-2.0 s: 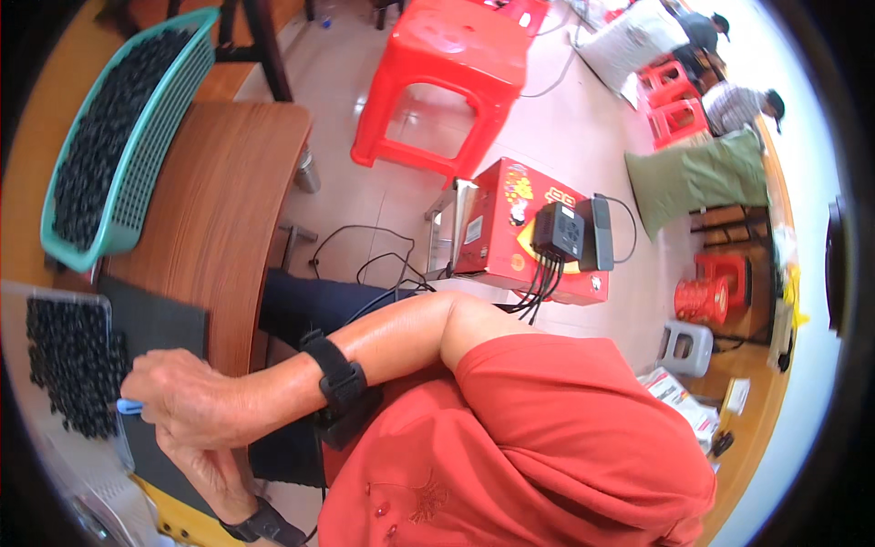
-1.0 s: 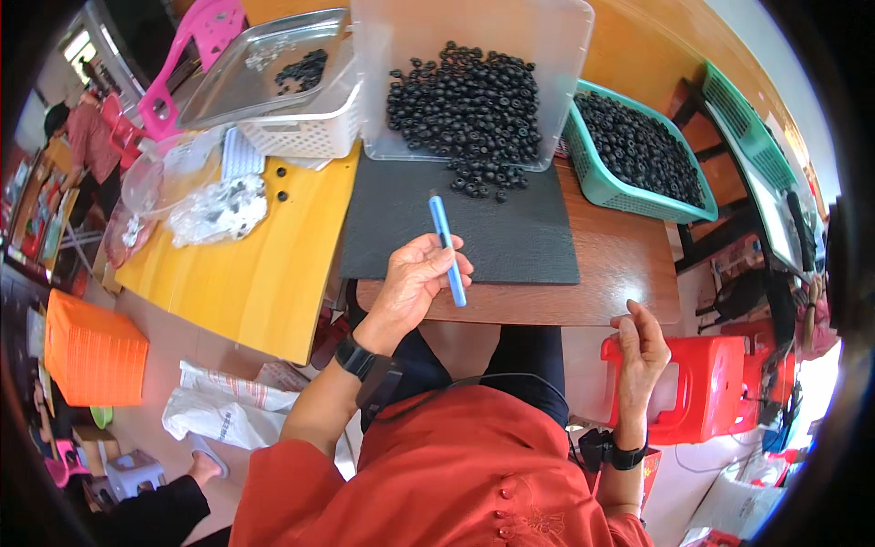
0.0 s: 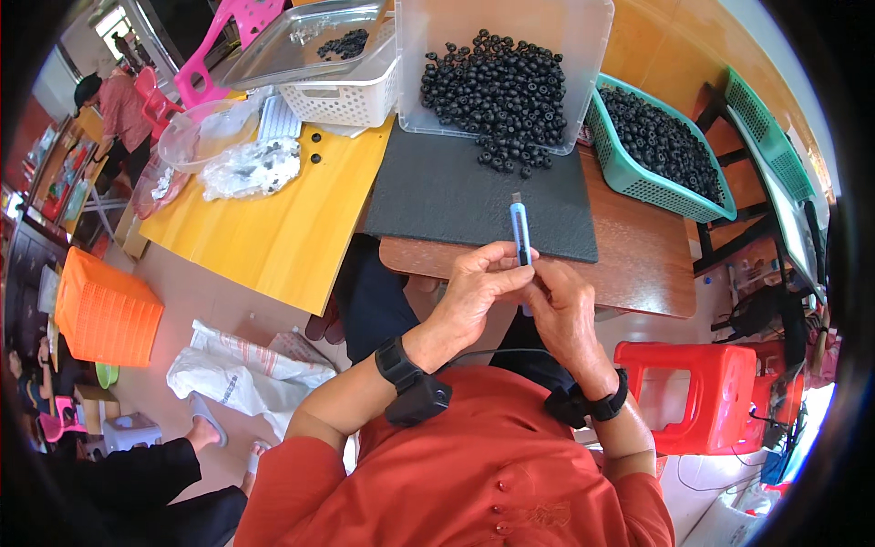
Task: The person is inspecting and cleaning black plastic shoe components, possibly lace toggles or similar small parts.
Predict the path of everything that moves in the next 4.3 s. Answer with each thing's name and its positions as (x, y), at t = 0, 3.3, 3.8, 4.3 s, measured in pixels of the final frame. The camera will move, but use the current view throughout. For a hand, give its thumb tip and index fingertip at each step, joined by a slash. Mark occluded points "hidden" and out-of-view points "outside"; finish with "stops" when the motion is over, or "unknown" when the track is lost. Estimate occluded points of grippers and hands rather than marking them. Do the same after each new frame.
blue utility knife: (522, 246) (533, 228) (541, 229) (538, 234)
right hand: (523, 285)/(529, 266) (549, 259)/(552, 236) (555, 257)/(554, 237) (564, 263)/(555, 243)

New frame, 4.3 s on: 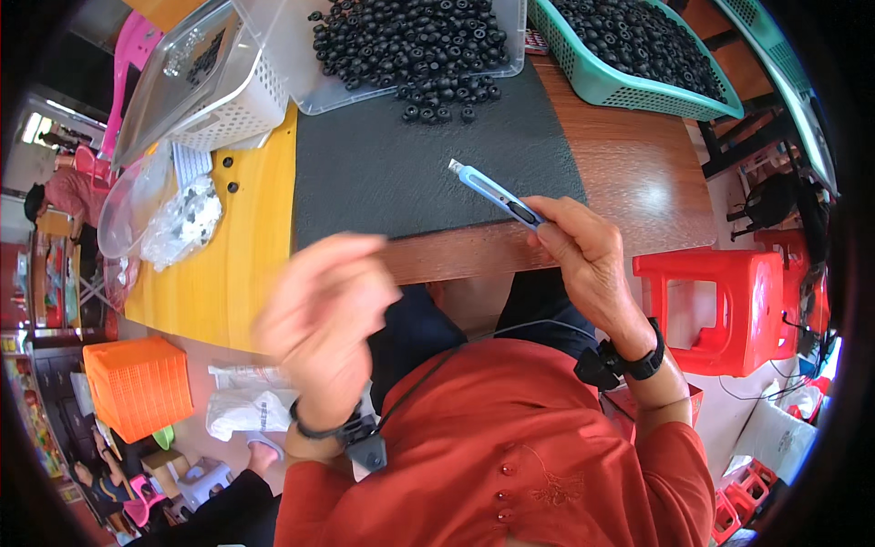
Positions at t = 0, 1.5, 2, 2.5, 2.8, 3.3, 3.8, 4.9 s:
blue utility knife: (502, 198) (534, 162) (554, 159) (557, 152) (557, 157) (527, 160) (524, 172) (520, 168)
left hand: (357, 287)/(350, 251) (424, 174)/(422, 165) stops
right hand: (544, 229)/(527, 205) (541, 174)/(542, 157) (548, 180)/(552, 157) (549, 178)/(552, 148) (551, 181)/(554, 151) (517, 185)/(532, 160) (526, 181)/(531, 169) (531, 174)/(533, 168)

